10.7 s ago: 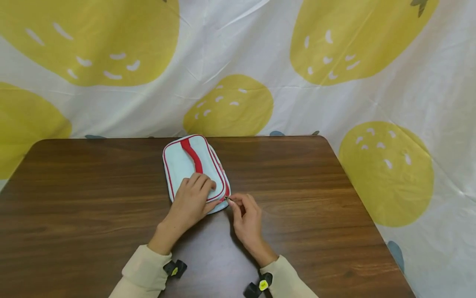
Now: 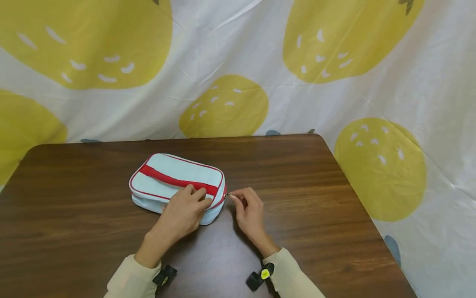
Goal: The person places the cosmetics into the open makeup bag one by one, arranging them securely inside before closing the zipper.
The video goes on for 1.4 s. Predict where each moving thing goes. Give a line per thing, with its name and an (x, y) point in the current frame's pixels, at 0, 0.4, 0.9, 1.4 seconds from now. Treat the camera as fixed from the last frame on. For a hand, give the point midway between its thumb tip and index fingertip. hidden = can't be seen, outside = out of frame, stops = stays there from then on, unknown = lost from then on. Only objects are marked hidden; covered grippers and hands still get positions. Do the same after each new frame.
right hand: (235, 192) (238, 185) (234, 177) (232, 176)

